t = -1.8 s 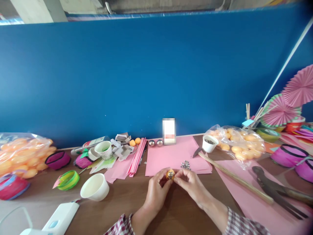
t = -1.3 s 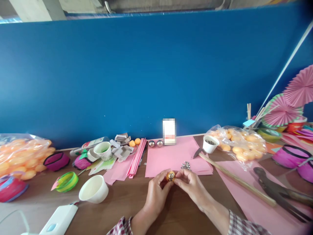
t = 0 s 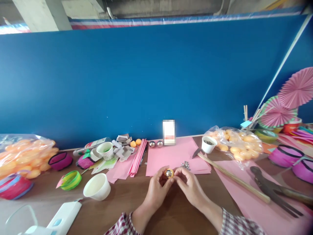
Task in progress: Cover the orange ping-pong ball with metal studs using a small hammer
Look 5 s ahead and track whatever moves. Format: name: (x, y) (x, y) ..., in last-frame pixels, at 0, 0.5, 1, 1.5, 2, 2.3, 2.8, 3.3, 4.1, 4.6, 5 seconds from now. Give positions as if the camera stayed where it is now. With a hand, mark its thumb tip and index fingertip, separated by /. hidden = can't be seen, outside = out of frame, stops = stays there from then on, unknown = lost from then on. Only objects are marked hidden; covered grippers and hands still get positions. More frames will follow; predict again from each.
orange ping-pong ball with metal studs: (169, 174) (165, 170) stops
small hammer with light wooden handle: (228, 174) (229, 175) (226, 175) (201, 178) (201, 180) (203, 180) (204, 179) (204, 181) (203, 182) (205, 180) (205, 180)
left hand: (172, 177)/(170, 167) (169, 175)/(165, 164) (169, 174)/(165, 167) (167, 173)/(164, 163) (168, 175)/(165, 165) (167, 173)/(164, 164) (168, 173)/(165, 165) (170, 175)/(165, 167) stops
right hand: (175, 176)/(175, 177) (206, 162)/(202, 153) (204, 160)/(197, 153) (185, 172)/(177, 164) (185, 172)/(178, 164) (186, 171)/(179, 163) (187, 171)/(180, 162) (185, 172)/(178, 163) (185, 170)/(179, 163) (187, 169)/(182, 161) (185, 171)/(180, 163)

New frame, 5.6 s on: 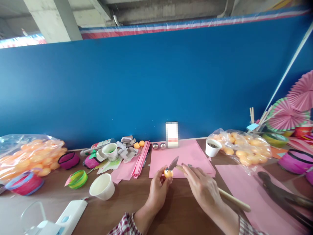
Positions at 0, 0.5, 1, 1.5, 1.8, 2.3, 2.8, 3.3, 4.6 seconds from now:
small hammer with light wooden handle: (207, 185) (207, 185) (210, 182) (232, 177) (233, 175) (234, 177) (232, 175) (212, 176) (207, 181)
right hand: (189, 174)/(183, 165) (189, 173)/(184, 164) (192, 171)/(186, 163) (207, 161)/(201, 154) (209, 162)/(203, 158) (211, 163)/(205, 158) (211, 164)/(202, 157) (192, 169)/(191, 168) (189, 173)/(185, 165)

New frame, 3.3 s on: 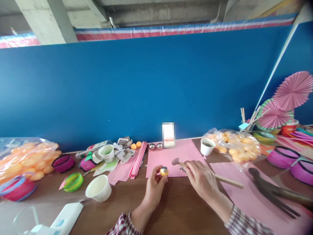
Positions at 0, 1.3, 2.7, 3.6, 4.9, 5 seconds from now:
small hammer with light wooden handle: (206, 173) (202, 178) stops
right hand: (188, 167)/(186, 166) (184, 171)/(181, 164) stops

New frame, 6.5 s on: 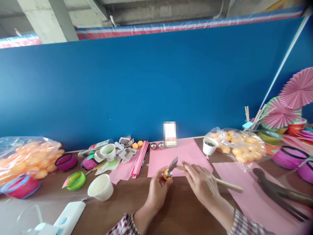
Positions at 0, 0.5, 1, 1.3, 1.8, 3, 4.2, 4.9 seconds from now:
small hammer with light wooden handle: (205, 177) (204, 178) (206, 177) (205, 177) (204, 176) (230, 172) stops
right hand: (186, 170)/(182, 162) (186, 171)/(182, 164) (188, 171)/(184, 161) (186, 171)/(182, 162) (186, 171)/(182, 162) (190, 168)/(187, 169) (176, 177)/(177, 179) (175, 176)/(176, 180)

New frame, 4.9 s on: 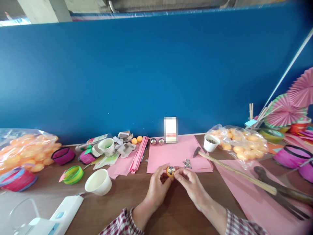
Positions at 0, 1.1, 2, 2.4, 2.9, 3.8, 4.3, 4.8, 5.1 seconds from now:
orange ping-pong ball with metal studs: (171, 172) (171, 172) (171, 171) (171, 173) (166, 167) stops
small hammer with light wooden handle: (232, 170) (232, 170) (232, 170) (232, 170) (231, 170) (204, 171) stops
left hand: (173, 177)/(171, 165) (172, 178)/(172, 166) (174, 178)/(171, 164) (173, 174)/(173, 167) (171, 172)/(165, 161) (170, 170)/(167, 164) (170, 171)/(166, 162) stops
right hand: (176, 172)/(176, 177) (175, 174)/(176, 179) (176, 173)/(176, 170) (174, 176)/(174, 170) (203, 159)/(199, 153) (190, 167)/(186, 161) stops

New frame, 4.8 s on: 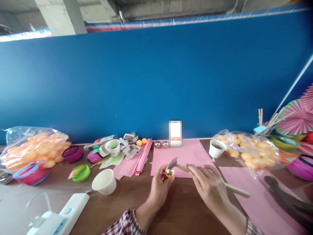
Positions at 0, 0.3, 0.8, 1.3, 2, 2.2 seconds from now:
small hammer with light wooden handle: (208, 178) (209, 178) (209, 178) (209, 178) (231, 174) (234, 175)
right hand: (193, 172)/(188, 166) (195, 172)/(189, 165) (196, 172)/(190, 166) (194, 172)/(188, 165) (211, 161)/(209, 157) (213, 164)/(213, 160)

